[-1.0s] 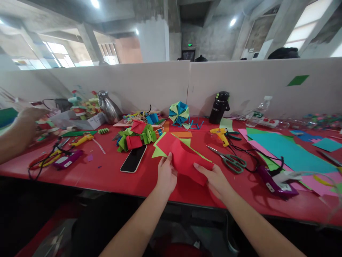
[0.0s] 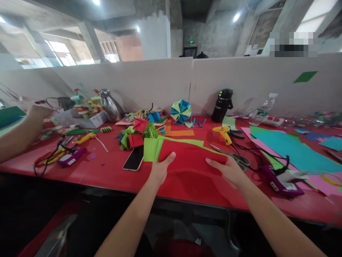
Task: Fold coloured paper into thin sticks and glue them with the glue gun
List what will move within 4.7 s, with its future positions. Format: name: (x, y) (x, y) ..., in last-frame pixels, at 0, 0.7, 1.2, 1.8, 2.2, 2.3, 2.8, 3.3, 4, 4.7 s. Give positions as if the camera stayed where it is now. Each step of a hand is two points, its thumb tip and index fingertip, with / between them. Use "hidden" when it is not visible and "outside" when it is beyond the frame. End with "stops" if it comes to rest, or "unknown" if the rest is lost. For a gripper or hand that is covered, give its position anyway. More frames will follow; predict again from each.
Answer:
stack of red and green paper: (187, 154) (192, 153) (192, 159) (194, 161) (194, 165) (195, 164) (195, 161) (194, 159) (194, 151) (195, 150)
left hand: (174, 153)/(169, 147) (172, 156)/(166, 145) (177, 163)/(174, 153) (179, 162)/(175, 156) (177, 152)/(175, 157) (175, 150)/(175, 158) (173, 146)/(174, 155) (174, 146)/(176, 150) (176, 151)/(177, 149) (178, 151)/(175, 145)
right hand: (207, 159)/(204, 151) (212, 158)/(210, 153) (211, 164)/(211, 157) (212, 161)/(211, 159) (214, 155)/(213, 162) (217, 153)/(214, 161) (209, 162)/(211, 159) (209, 160)/(210, 155) (210, 155)/(213, 152) (210, 155)/(212, 152)

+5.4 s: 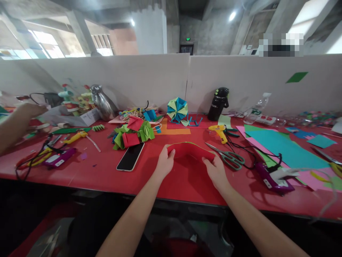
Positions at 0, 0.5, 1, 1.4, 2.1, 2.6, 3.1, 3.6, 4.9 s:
stack of red and green paper: (190, 149) (135, 135) (133, 144) (137, 159) (134, 159) (133, 160) (129, 160) stops
orange paper sheet: (175, 131) (175, 131) (175, 131) (170, 130) (170, 124) (176, 106) (196, 162) (192, 160) (191, 162)
left hand: (175, 149)/(174, 147) (127, 140)/(125, 138) (120, 149)/(109, 142) (162, 167)/(167, 161) (168, 153)/(171, 146) (170, 156)/(166, 146) (159, 140)/(169, 145) (162, 155)/(155, 141) (166, 151)/(163, 147)
right hand: (202, 156)/(203, 154) (200, 156)/(201, 155) (193, 143)/(192, 140) (188, 134)/(186, 134) (188, 119)/(185, 120) (211, 102)/(210, 100) (225, 148)/(224, 147) (218, 160)/(219, 161) (220, 153)/(218, 157)

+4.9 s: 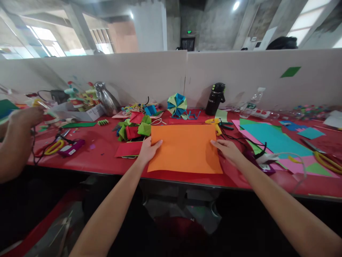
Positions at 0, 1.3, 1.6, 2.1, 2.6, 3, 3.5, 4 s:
orange paper sheet: (185, 148) (184, 153) (183, 153) (184, 156) (185, 156) (184, 162) (183, 160) (181, 166)
left hand: (164, 140)/(162, 137) (164, 149)/(163, 145) (162, 148)/(162, 146) (164, 149)/(163, 147) (164, 149)/(162, 148) (161, 151)/(161, 149) (163, 144)/(162, 138) (160, 143)/(161, 144)
right hand: (211, 142)/(211, 146) (208, 147)/(206, 145) (207, 147)/(206, 146) (206, 148)/(206, 149) (207, 148)/(206, 147) (209, 148)/(207, 144) (205, 149)/(207, 148) (203, 146)/(202, 143)

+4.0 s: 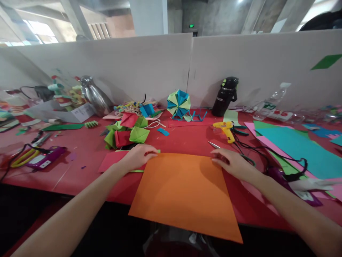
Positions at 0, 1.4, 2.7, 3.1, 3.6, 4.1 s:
left hand: (157, 154)/(158, 155) (165, 155)/(172, 150) (179, 162)/(185, 159) (180, 164)/(185, 162) (186, 169)/(186, 160) (189, 173)/(187, 159)
right hand: (214, 160)/(211, 155) (216, 160)/(209, 156) (201, 160)/(192, 157) (200, 169)/(189, 158) (193, 170)/(189, 160) (194, 175)/(197, 158)

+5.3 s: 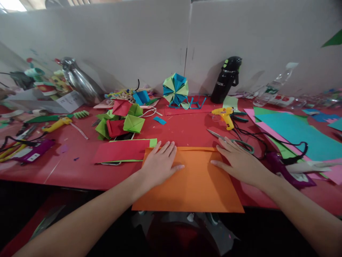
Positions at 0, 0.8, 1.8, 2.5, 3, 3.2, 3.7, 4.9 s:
orange paper sheet: (188, 178) (193, 199) (182, 198) (187, 201) (198, 194) (202, 188) (203, 184) (210, 165)
left hand: (183, 166)/(176, 148) (188, 156)/(186, 168) (191, 150)/(186, 158) (196, 159)/(190, 164) (195, 162)/(188, 165) (194, 163)/(184, 167) (195, 165)/(183, 170) (152, 139)/(151, 143)
right hand: (212, 161)/(216, 147) (205, 148)/(198, 144) (190, 162)/(192, 159) (192, 148)/(198, 157) (202, 141)/(208, 149) (210, 134)/(216, 142) (220, 129)/(221, 134) (236, 128)/(237, 132)

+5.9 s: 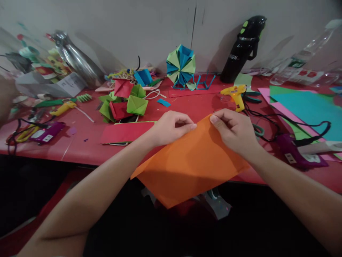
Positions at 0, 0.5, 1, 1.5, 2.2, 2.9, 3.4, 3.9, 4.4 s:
orange paper sheet: (192, 161) (211, 146) (194, 153) (191, 155) (193, 159) stops
left hand: (196, 126)/(194, 132) (175, 130)/(173, 134) (159, 126)/(158, 131) (160, 128)/(160, 130) (177, 129)/(176, 131) (166, 132)/(171, 134) (184, 141)/(184, 130) (193, 146)/(192, 131) (195, 147)/(192, 130)
right hand: (213, 116)/(215, 124) (248, 101)/(246, 107) (228, 122)/(229, 123) (207, 129)/(204, 128) (198, 131)/(197, 131) (211, 134)/(204, 135) (205, 139)/(196, 133) (204, 140)/(195, 133) (208, 147)/(208, 131)

